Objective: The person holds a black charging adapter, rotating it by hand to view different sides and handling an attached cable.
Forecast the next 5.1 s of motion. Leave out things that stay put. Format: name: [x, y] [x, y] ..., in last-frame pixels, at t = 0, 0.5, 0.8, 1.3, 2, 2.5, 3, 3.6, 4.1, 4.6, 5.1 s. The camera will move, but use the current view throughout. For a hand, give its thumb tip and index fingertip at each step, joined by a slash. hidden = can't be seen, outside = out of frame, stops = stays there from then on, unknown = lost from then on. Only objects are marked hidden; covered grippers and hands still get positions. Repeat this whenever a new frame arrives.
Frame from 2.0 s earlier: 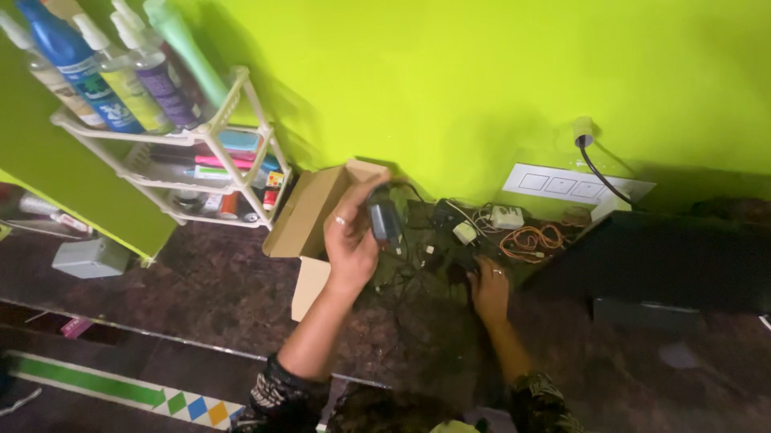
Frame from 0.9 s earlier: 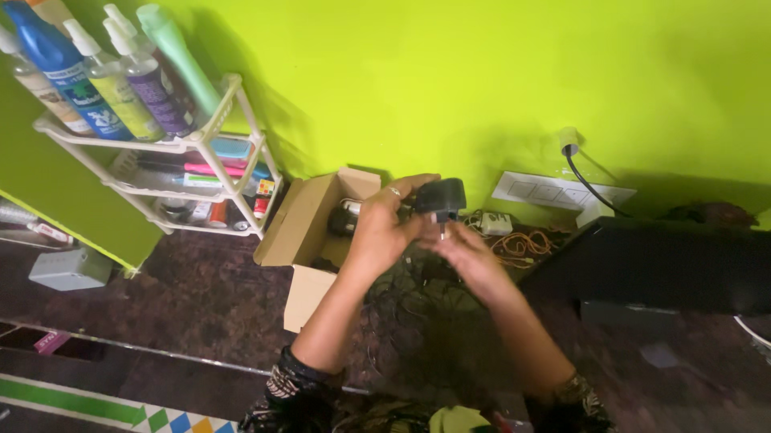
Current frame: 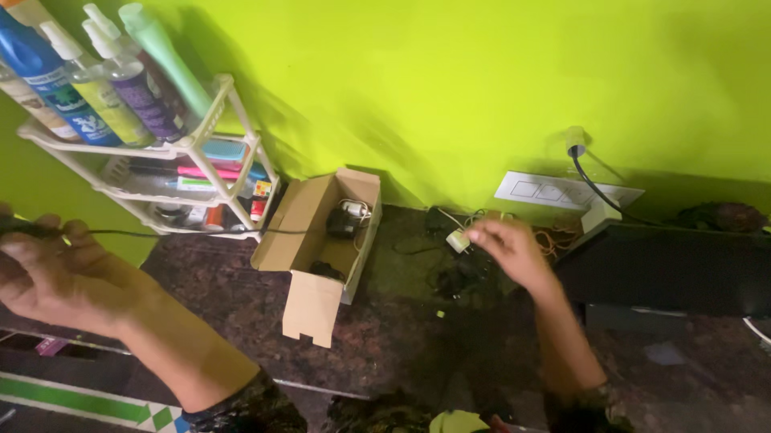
black charging adapter with cable: [10, 229] [17, 240] [113, 222] [395, 233] [440, 231] [399, 252] [393, 255] [405, 260] [408, 253] [417, 288] [410, 292]
left hand: [22, 243]/[17, 230] [100, 246]/[48, 224] [163, 232]/[116, 208] [394, 255]/[378, 220] [402, 264]/[388, 228] [392, 258]/[386, 217] [380, 254]/[383, 224] [376, 268]/[388, 235] [397, 269]/[380, 238] [406, 291]/[410, 259] [385, 291]/[394, 259]
right hand: [471, 232]/[465, 235] [512, 141]/[508, 140] [494, 162]/[490, 157] [420, 265]/[414, 236] [440, 258]/[437, 229] [430, 271]/[417, 257] [447, 280]/[443, 288] [408, 292]/[400, 305] [395, 288]/[390, 307] [436, 282]/[441, 273] [429, 258]/[431, 260]

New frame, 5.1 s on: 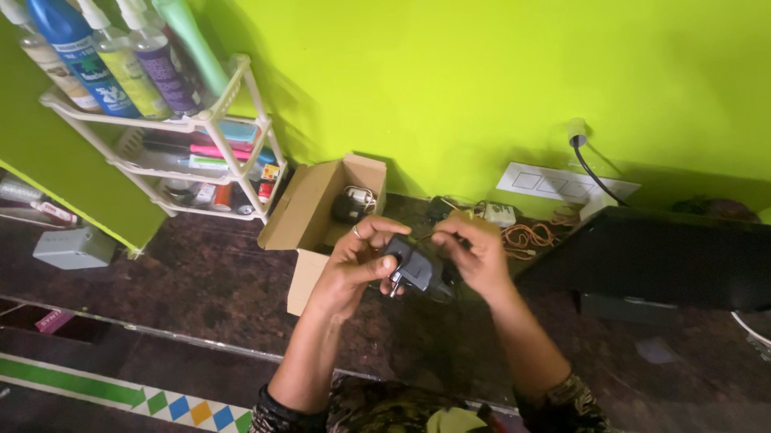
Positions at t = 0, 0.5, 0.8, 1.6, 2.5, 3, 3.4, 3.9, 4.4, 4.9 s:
black charging adapter with cable: [416, 266] [406, 250] [407, 240] [392, 230] [397, 247] [410, 265] [413, 275] [419, 267] [427, 259] [427, 260]
left hand: [394, 260]/[402, 232] [385, 245]/[392, 217] [389, 246]/[388, 214] [383, 242]/[380, 213] [394, 261]/[393, 228] [405, 278]/[415, 249] [403, 281]/[415, 258] [404, 273]/[416, 249] [416, 265]/[420, 239] [414, 265]/[423, 236]
right hand: [434, 236]/[436, 238] [427, 237]/[423, 234] [419, 254]/[416, 250] [398, 265]/[394, 259] [399, 272]/[407, 266] [417, 264]/[426, 256] [416, 263]/[424, 252] [422, 244]/[427, 243] [426, 237]/[431, 243] [430, 240]/[429, 243]

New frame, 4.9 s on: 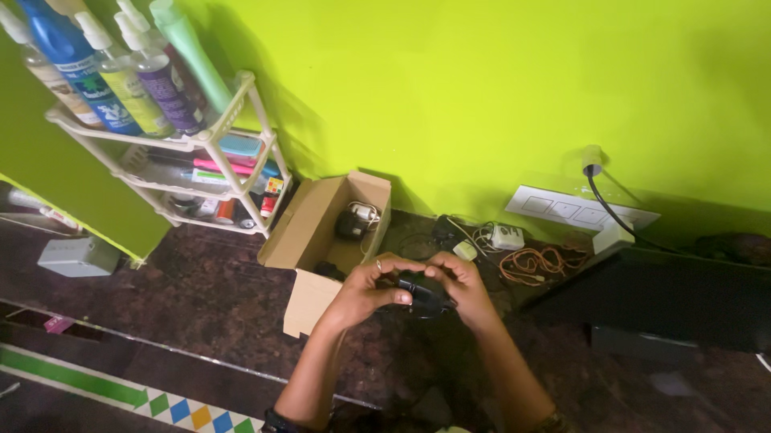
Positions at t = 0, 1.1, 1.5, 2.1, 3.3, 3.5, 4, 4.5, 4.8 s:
black charging adapter with cable: [424, 293] [425, 277] [411, 261] [395, 269] [404, 288] [409, 287] [416, 262] [413, 240] [412, 247]
left hand: [410, 301]/[421, 271] [418, 285]/[420, 257] [404, 265]/[400, 244] [394, 276]/[384, 248] [383, 286]/[396, 267] [385, 284]/[397, 265] [396, 266]/[400, 244] [397, 245]/[396, 229] [398, 253]/[394, 234]
right hand: [429, 271]/[428, 274] [425, 294]/[422, 301] [406, 301]/[406, 290] [398, 304]/[405, 300] [409, 265]/[409, 259] [414, 260]/[410, 257] [419, 278]/[414, 279] [412, 281]/[408, 269] [408, 291]/[415, 290]

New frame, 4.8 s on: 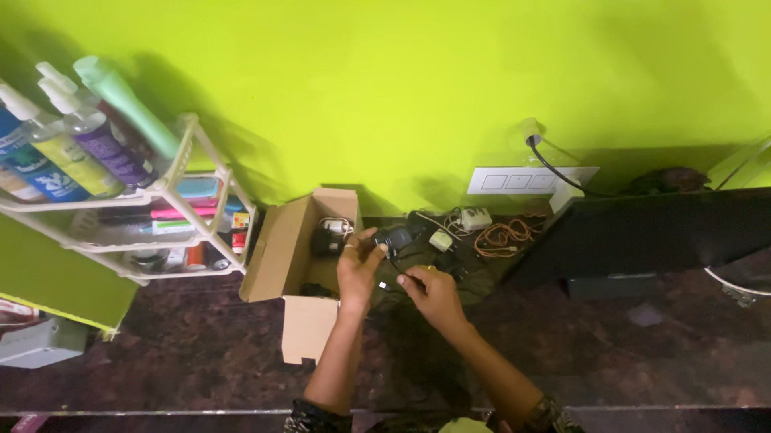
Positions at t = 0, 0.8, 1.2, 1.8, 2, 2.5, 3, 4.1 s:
black charging adapter with cable: [395, 238] [389, 256] [395, 279] [395, 276] [394, 265] [383, 247] [367, 236] [369, 262]
left hand: [383, 246]/[375, 230] [386, 262]/[383, 239] [382, 280]/[390, 260] [375, 279]/[384, 258] [377, 270]/[381, 246] [367, 254]/[367, 229] [358, 245]/[352, 223] [380, 282]/[373, 245]
right hand: [401, 280]/[407, 278] [406, 262]/[412, 260] [400, 265]/[402, 259] [398, 254]/[394, 253] [398, 252]/[394, 251] [392, 264]/[386, 266] [377, 267]/[374, 259] [376, 263]/[382, 252]

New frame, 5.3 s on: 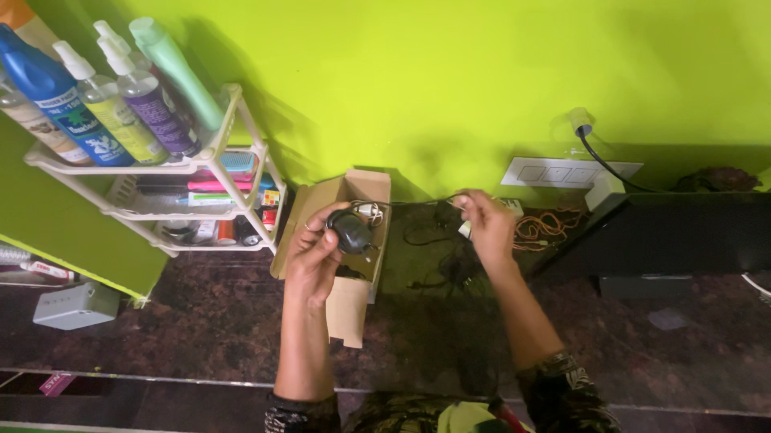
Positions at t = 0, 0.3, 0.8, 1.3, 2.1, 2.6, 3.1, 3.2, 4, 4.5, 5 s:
black charging adapter with cable: [351, 231] [350, 232] [361, 226] [409, 253] [397, 230] [388, 226] [396, 238] [397, 240] [422, 274] [420, 271] [437, 253]
left hand: [331, 232]/[343, 207] [332, 237]/[343, 210] [344, 226]/[347, 206] [404, 253]/[406, 229] [387, 231]/[381, 215] [381, 227]/[371, 214] [394, 238]/[379, 220] [397, 244]/[384, 223] [416, 280]/[421, 251] [413, 277]/[417, 247] [427, 258]/[428, 232]
right hand: [465, 202]/[459, 196] [476, 197]/[476, 187] [473, 252]/[476, 204] [435, 220]/[422, 201] [408, 254]/[406, 242] [400, 263]/[399, 254] [398, 271]/[409, 268] [402, 272]/[411, 266] [415, 265]/[419, 255] [426, 249]/[423, 244] [447, 250]/[439, 238]

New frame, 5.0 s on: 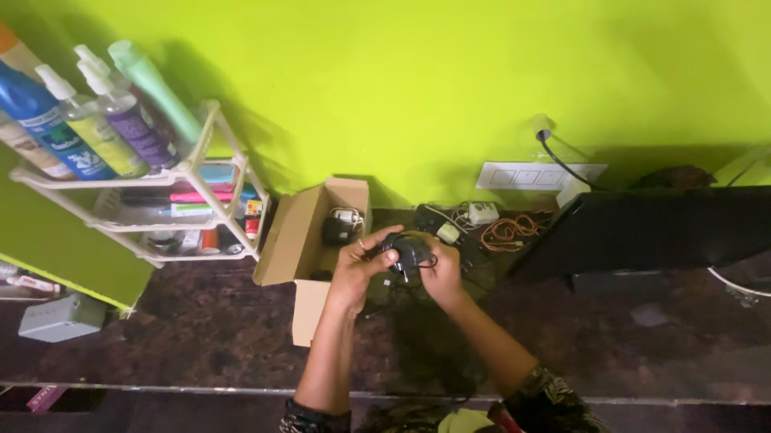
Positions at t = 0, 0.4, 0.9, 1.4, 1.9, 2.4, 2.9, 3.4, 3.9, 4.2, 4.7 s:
black charging adapter with cable: [408, 250] [409, 240] [390, 240] [393, 242] [409, 251] [428, 257] [434, 259] [432, 255] [423, 252] [417, 252] [411, 252]
left hand: [398, 255]/[399, 231] [404, 242]/[399, 221] [388, 244]/[378, 228] [394, 247]/[378, 225] [414, 258]/[407, 228] [415, 247]/[423, 231] [415, 240]/[430, 239] [423, 242]/[427, 237] [403, 238]/[411, 233] [394, 237]/[403, 232] [388, 239]/[398, 231]
right hand: [419, 247]/[411, 236] [421, 253]/[421, 257] [404, 269]/[403, 261] [401, 275]/[406, 286] [421, 269]/[430, 266] [431, 240]/[434, 235] [437, 241]/[437, 237] [441, 237]/[437, 238] [439, 252]/[438, 241] [434, 259]/[428, 245] [425, 265]/[422, 256]

